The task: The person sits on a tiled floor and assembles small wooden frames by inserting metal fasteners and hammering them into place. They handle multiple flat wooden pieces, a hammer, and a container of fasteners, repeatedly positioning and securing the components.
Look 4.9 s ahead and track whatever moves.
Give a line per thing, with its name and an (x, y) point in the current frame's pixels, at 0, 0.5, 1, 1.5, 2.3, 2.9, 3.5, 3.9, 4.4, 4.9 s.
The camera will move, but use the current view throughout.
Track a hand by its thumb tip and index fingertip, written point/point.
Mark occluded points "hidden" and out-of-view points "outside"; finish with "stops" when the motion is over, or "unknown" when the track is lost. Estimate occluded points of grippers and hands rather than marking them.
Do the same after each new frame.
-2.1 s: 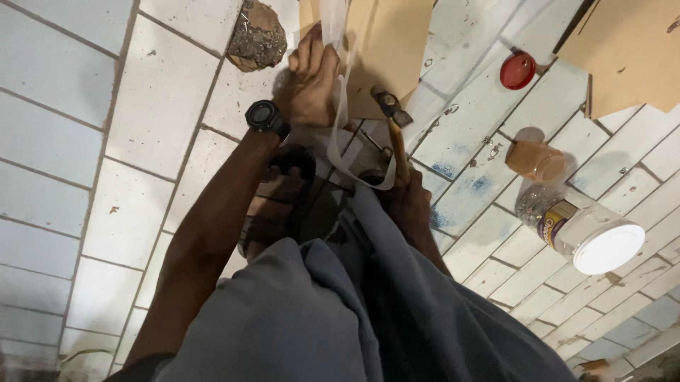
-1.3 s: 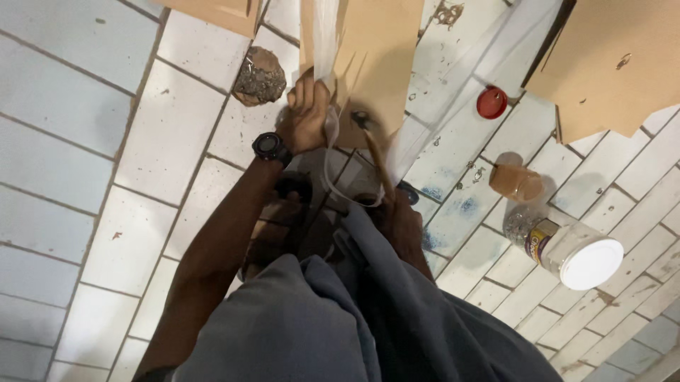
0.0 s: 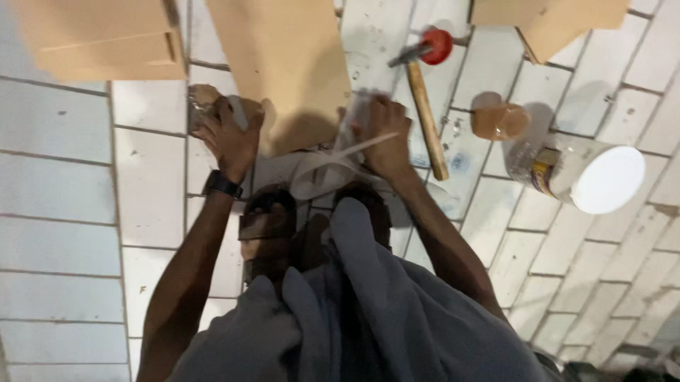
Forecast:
tan rectangular backing board: (282, 58) (265, 75) (284, 51) (287, 69) (274, 114) stops
small metal hanger fastener: hidden hidden hidden hidden hidden (461, 139) (349, 170) (334, 170) stops
left hand: (266, 109)/(216, 91) (245, 102)/(226, 98) (260, 125)/(268, 118) (279, 117)/(277, 101) (266, 175)/(265, 153) (310, 192)/(308, 173) (353, 178)/(358, 160) (317, 165)/(320, 155) (329, 176)/(328, 157) (330, 174)/(328, 161)
right hand: (355, 128)/(375, 98) (315, 175)/(305, 148) (390, 167)/(388, 152) (350, 175)/(343, 158) (476, 123)/(481, 118) (452, 136)/(460, 136) (359, 170)/(363, 167) (351, 170)/(350, 167) (343, 167)/(339, 164) (344, 168)/(344, 167)

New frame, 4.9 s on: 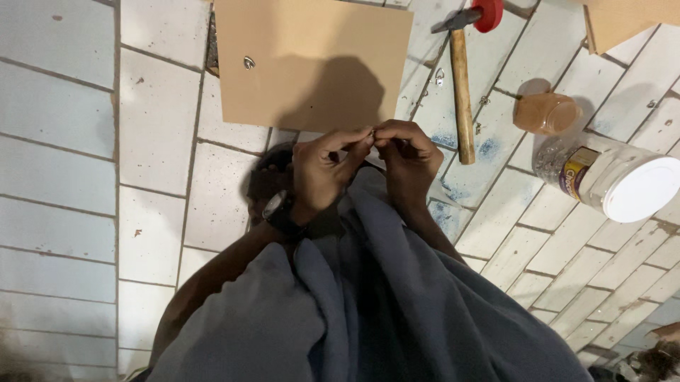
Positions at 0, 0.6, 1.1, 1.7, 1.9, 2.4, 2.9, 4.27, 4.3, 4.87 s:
tan rectangular backing board: (311, 66) (311, 66) (317, 61) (324, 44) (332, 50) (335, 43) (319, 55) (325, 26) (325, 24) (316, 24)
long translucent plastic strip: (339, 154) (339, 154) (339, 154) (339, 154) (339, 154) (339, 154) (339, 154) (325, 142) (325, 146) (540, 132)
small metal hanger fastener: (373, 134) (392, 134) (386, 110) (376, 106) (351, 108) (354, 107) hidden hidden hidden hidden
left hand: (368, 141)/(369, 127) (354, 151)/(358, 121) (261, 90)/(249, 93) (288, 98)/(266, 73) (296, 103)/(275, 73) (304, 105)/(285, 91) (289, 88)/(263, 67) (335, 72)/(330, 68) (335, 72)/(331, 67) (333, 79)/(329, 75)
right hand: (379, 137)/(380, 135) (400, 128)/(402, 124) (391, 111)/(390, 110) (383, 104)/(386, 105) (357, 111)/(356, 108) (363, 99)/(354, 97) (346, 97)/(344, 86) (344, 163)/(338, 147) (344, 168)/(340, 154) outside

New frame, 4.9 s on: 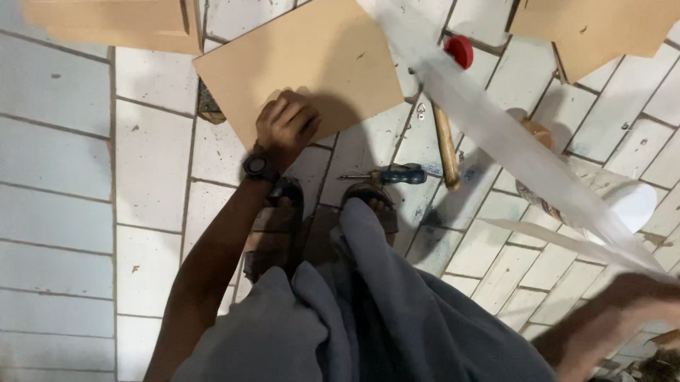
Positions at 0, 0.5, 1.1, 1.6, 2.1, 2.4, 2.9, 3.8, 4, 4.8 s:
long translucent plastic strip: (521, 154) (455, 198) (439, 210) stops
dark-handled screwdriver: (391, 175) (391, 175) (372, 160) (342, 156) (339, 157) (341, 156) (340, 153) (339, 133) (339, 131) (337, 139)
left hand: (319, 118)/(314, 115) (318, 117)/(313, 112) (316, 119)/(313, 112) (316, 119)/(314, 112) (315, 121)/(315, 113) (315, 120)/(314, 115) (315, 118)/(313, 114) (313, 105)/(311, 99) (313, 105)/(311, 99) (314, 113)/(312, 107)
right hand: outside/(669, 283) (486, 243)/(493, 227) (373, 181)/(382, 153) (347, 167)/(351, 140) (342, 169)/(348, 141) (345, 170)/(350, 141) (342, 171)/(348, 146) (347, 162)/(341, 124) (347, 156)/(343, 123) (346, 164)/(340, 135)

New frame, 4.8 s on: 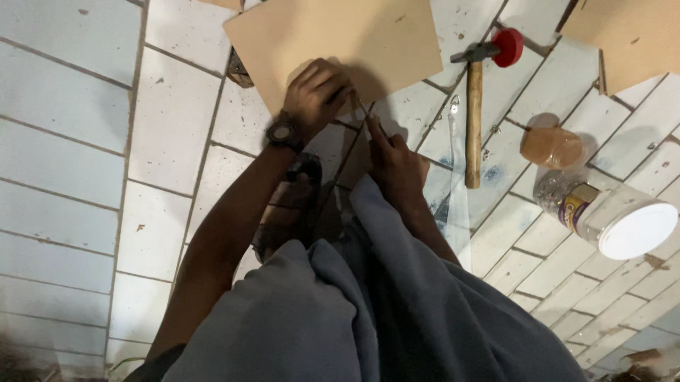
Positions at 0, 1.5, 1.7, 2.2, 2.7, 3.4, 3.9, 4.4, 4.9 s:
wooden-handled hammer: (474, 115) (474, 115) (467, 111) (437, 121) (492, 140) (417, 121) (405, 112) (388, 105) (446, 147)
tan rectangular backing board: (335, 45) (335, 45) (335, 45) (335, 45) (335, 45) (335, 45) (335, 45) (336, 30) (345, 65)
dark-handled screwdriver: (370, 120) (392, 160) stops
left hand: (347, 90)/(346, 84) (345, 89)/(344, 85) (339, 93)/(343, 78) (338, 94)/(345, 79) (332, 94)/(338, 81) (315, 84)/(321, 71) (319, 77)/(322, 72) (333, 82)/(328, 70) (320, 105)/(330, 70)
right hand: (371, 148)/(370, 117) (422, 148)/(446, 121) (462, 137)/(478, 123) (419, 137)/(446, 123) (462, 165)/(459, 153) (402, 137)/(409, 139) (393, 137)/(402, 133) (398, 140)/(411, 134) (414, 165)/(454, 143)

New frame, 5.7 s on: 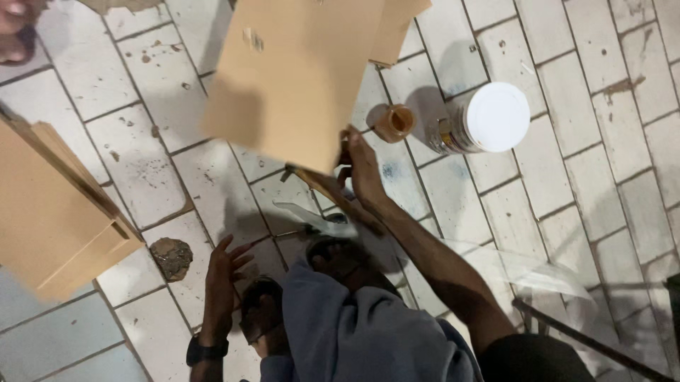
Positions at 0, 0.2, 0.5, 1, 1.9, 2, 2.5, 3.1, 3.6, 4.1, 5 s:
tan rectangular backing board: (292, 74) (318, 3) (318, 3) (318, 3) (318, 3) (318, 3) hidden hidden hidden hidden hidden
large clear jar with white lid: (480, 120) (480, 120) (480, 120) (474, 115) (495, 122) (486, 131) (494, 132) stops
small metal hanger plate: hidden hidden hidden hidden hidden hidden (368, 168) (321, 228) (294, 249) (292, 250) (323, 201)
left hand: (223, 253)/(231, 238) (246, 256)/(253, 244) (257, 259)/(264, 248) (272, 235)/(278, 227) (283, 253)/(283, 240) (286, 261)/(288, 248) (295, 269)/(296, 259) (291, 252)/(292, 240) (288, 256)/(290, 249) (285, 254)/(286, 245) (278, 241)/(275, 232)
right hand: (347, 149)/(331, 138) (326, 186)/(308, 174) (398, 162)/(413, 104) (466, 110)/(494, 66) (482, 123)/(528, 73) (481, 127)/(524, 83) (375, 179)/(376, 166) (323, 227)/(322, 222) (294, 254)/(290, 244) (291, 256)/(291, 247) (397, 180)/(411, 161)

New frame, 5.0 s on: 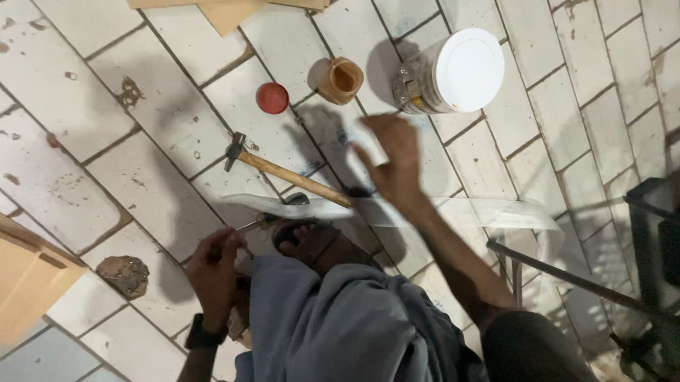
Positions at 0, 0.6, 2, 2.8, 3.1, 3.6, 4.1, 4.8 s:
small amber jar: (340, 81) (340, 81) (342, 82) (293, 70) (290, 68) (303, 56) (334, 54) (334, 54)
large clear jar with white lid: (450, 73) (446, 73) (456, 86) stops
small metal hanger plate: (278, 180) (293, 138) stops
left hand: (234, 234)/(230, 224) (290, 231)/(275, 205) (282, 239)/(262, 212) (285, 241)/(268, 215) (283, 241)/(267, 215) (282, 240)/(267, 216) (282, 240)/(271, 218) (278, 240)/(271, 222)
right hand: (349, 147)/(360, 124) (437, 105)/(480, 37) (335, 102)/(339, 68) (292, 97)/(268, 86) (291, 96)/(265, 89) (305, 67)/(301, 35) (326, 89)/(333, 73) (284, 90)/(280, 87)

